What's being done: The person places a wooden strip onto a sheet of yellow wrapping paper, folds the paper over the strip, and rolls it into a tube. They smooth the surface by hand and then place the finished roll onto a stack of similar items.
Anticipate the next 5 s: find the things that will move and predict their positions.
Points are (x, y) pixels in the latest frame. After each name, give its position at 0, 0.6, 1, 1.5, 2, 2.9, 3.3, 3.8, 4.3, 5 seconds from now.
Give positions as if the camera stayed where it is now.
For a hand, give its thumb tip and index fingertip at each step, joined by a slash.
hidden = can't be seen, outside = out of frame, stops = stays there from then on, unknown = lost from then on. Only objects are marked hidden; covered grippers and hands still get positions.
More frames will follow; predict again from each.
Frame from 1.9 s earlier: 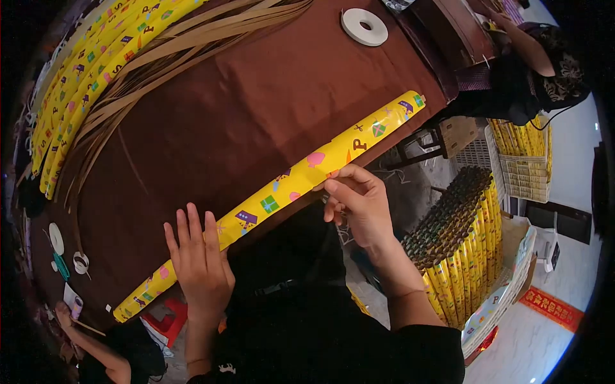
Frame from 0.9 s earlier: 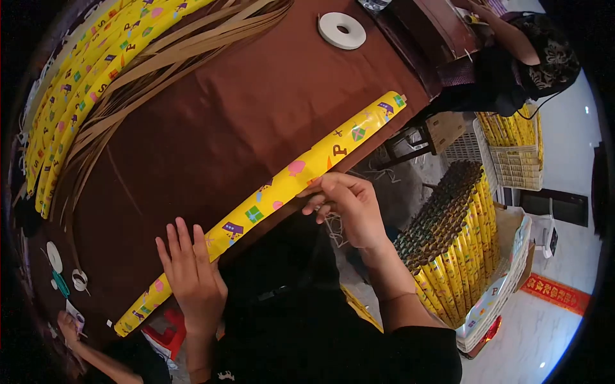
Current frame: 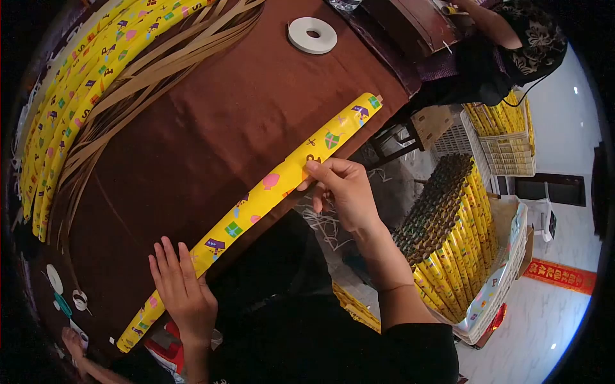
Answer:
yellow patterned wrapping paper tube: (239, 221) (240, 221) (242, 219) (244, 218) (243, 215) (244, 216) (242, 213) (233, 223) (226, 229) (222, 232)
left hand: (192, 274)/(179, 242) (192, 274)/(179, 244) (191, 273)/(180, 245) (191, 274)/(180, 245) (193, 273)/(178, 245) (192, 273)/(179, 244) (191, 268)/(174, 239) (196, 267)/(178, 240) (197, 261)/(169, 237) (189, 263)/(167, 236)
right hand: (312, 164)/(305, 175) (336, 157)/(322, 166) (323, 154)/(320, 165) (366, 143)/(345, 152) (396, 116)/(392, 117) (384, 105)/(382, 106) (379, 96)/(372, 101) (376, 99)/(372, 101) (379, 95)/(376, 97) (253, 246)/(226, 196)

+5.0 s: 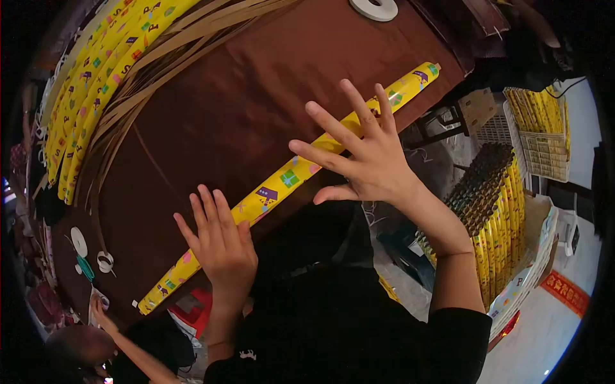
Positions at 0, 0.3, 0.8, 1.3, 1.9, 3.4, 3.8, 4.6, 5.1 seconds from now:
yellow patterned wrapping paper tube: (281, 186) (279, 186) (271, 191) (262, 199) (259, 202) (260, 200) (267, 194) stops
left hand: (237, 219)/(215, 189) (248, 222)/(211, 192) (252, 219)/(209, 189) (238, 223)/(208, 193) (251, 230)/(208, 193) (234, 223)/(209, 192) stops
right hand: (315, 203)/(292, 146) (316, 206)/(295, 148) (288, 244)/(257, 199) (288, 233)/(255, 202) (274, 247)/(241, 216) (274, 204)/(285, 153) (279, 202)/(300, 141) (303, 177)/(326, 115) (294, 187)/(324, 115)

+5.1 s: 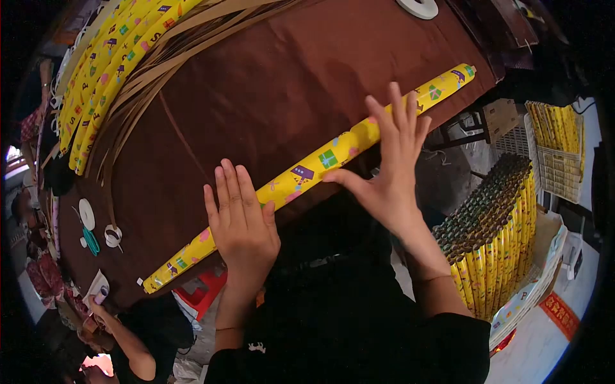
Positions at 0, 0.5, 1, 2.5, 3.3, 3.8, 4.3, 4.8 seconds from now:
yellow patterned wrapping paper tube: (304, 174) (319, 165) (335, 154) (337, 152) (344, 149) stops
right hand: (331, 170)/(371, 99) (385, 136)/(446, 80) (400, 129)/(451, 75) (423, 111)/(470, 68) (405, 122)/(398, 135) (408, 123)/(400, 135) (403, 124)/(397, 133) (414, 120)/(405, 135)

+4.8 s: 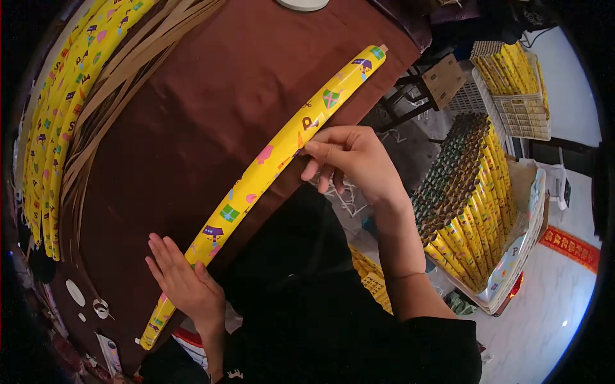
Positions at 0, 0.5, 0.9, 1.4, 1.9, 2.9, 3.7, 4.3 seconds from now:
yellow patterned wrapping paper tube: (243, 195) (250, 186) (253, 184) (252, 182) (252, 180) (261, 172) (256, 177) (254, 178)
right hand: (309, 141)/(307, 157) (321, 113)/(326, 127) (334, 114)/(335, 124) (356, 102)/(364, 99) (330, 158)/(303, 105) (383, 57)/(393, 46) (364, 65)/(384, 39) (358, 75)/(396, 29)

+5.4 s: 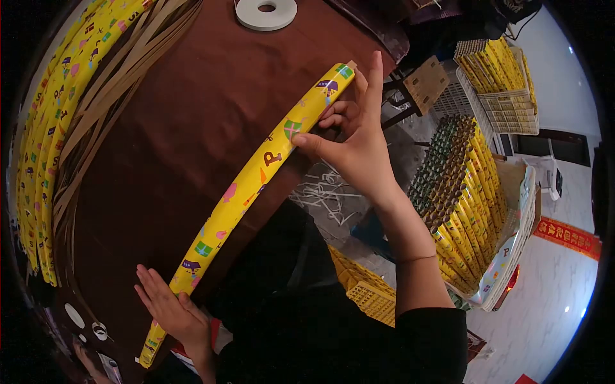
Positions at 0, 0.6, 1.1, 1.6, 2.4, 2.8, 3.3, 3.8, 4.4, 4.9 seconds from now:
yellow patterned wrapping paper tube: (223, 218) (223, 217) (224, 217) (223, 217) (188, 266) (183, 281) (173, 300) (171, 304) (159, 323) (160, 320)
right hand: (299, 140)/(378, 58) (312, 129)/(377, 40) (341, 96)/(388, 28) (337, 79)/(385, 9) (237, 224)/(214, 154) (217, 294)/(173, 271) (207, 300)/(167, 277) (208, 319)/(167, 309) (180, 319)/(152, 310) (180, 299)/(155, 300)

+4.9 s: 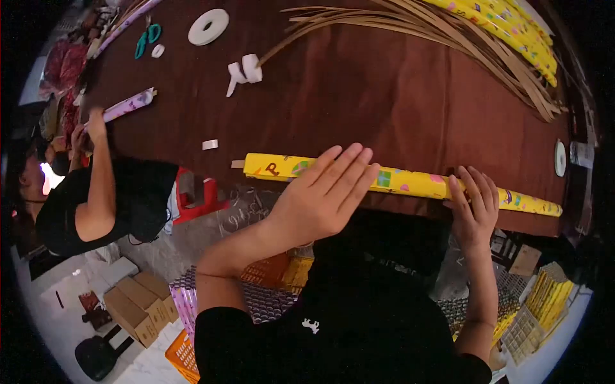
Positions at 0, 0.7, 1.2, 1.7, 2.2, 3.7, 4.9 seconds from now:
left hand: (352, 189)/(370, 164) (285, 192)/(280, 146) (285, 197)/(283, 161) (287, 192)/(296, 171) (289, 190)/(293, 175) (290, 188)/(294, 171) (291, 200)/(284, 170)
right hand: (446, 198)/(450, 174) (381, 202)/(383, 168) (316, 202)/(305, 183) (310, 208)/(306, 188) (315, 216)/(307, 195) (303, 208)/(300, 192) (407, 196)/(427, 167)

